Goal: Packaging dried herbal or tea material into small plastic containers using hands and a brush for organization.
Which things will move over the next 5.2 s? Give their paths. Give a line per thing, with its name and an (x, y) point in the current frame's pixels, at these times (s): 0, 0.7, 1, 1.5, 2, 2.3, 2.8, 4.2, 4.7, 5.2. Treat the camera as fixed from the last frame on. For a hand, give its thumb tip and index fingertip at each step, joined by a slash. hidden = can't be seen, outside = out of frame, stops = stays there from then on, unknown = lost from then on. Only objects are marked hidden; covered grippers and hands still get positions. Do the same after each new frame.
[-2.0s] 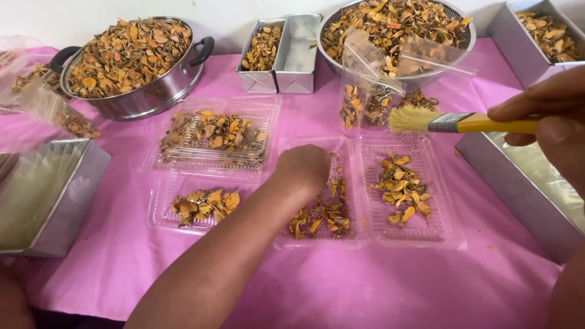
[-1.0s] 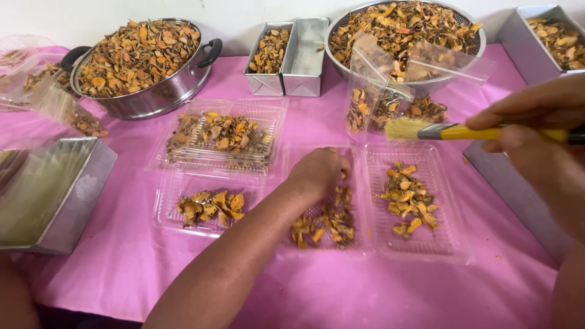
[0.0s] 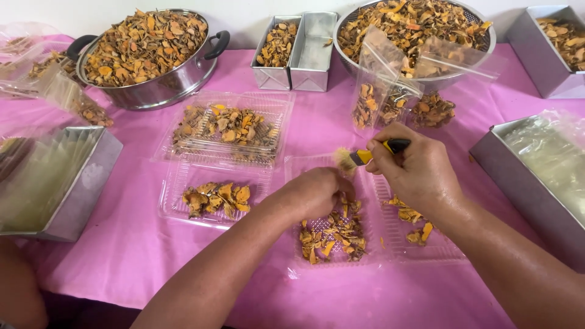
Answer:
yellow-handled brush: (367, 154) (368, 156) (364, 156) (361, 157) (364, 157) (363, 158) (363, 157) (402, 143) (382, 148) (388, 163)
open clear plastic clamshell container: (377, 208) (376, 206) (379, 200) (386, 193) (388, 196) (388, 196) (384, 197) stops
left hand: (341, 197)/(356, 199) (307, 181)/(305, 173) (310, 199)/(302, 189) (333, 243)/(334, 251) (345, 208)/(353, 203) (352, 220)/(361, 219) (362, 240)/(369, 239) (339, 180)/(339, 174) (332, 172)/(332, 168) (334, 171)/(333, 167)
right hand: (375, 148)/(372, 147) (371, 153)/(371, 149) (367, 152)/(367, 149) (365, 155)/(363, 156) (360, 153)/(362, 152) (359, 153)/(361, 151) (362, 153)/(363, 152) (413, 131)/(406, 132) (391, 140)/(386, 143) (395, 141)/(390, 149)

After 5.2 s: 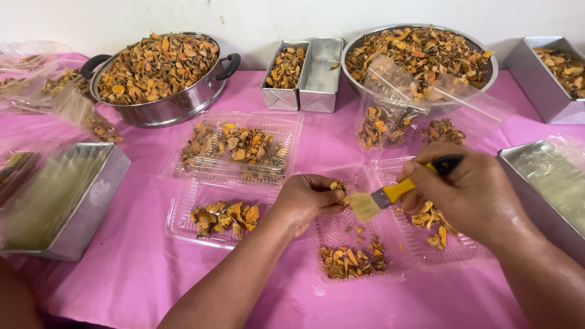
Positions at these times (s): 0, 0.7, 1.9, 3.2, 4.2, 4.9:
yellow-handled brush: (402, 187) (392, 181) (398, 174) (575, 125) (504, 141) (374, 188)
dried orange herb slice: (340, 191) hidden hidden (419, 189) hidden hidden
left hand: (343, 193)/(342, 189) (345, 195)/(345, 188) (345, 192)/(345, 184) (425, 191)/(423, 191) (334, 221)/(346, 212) (352, 262)/(373, 264)
right hand: (409, 166)/(404, 174) (407, 164)/(399, 171) (411, 166)/(401, 165) outside (520, 112)/(514, 122) (374, 184)/(375, 184)

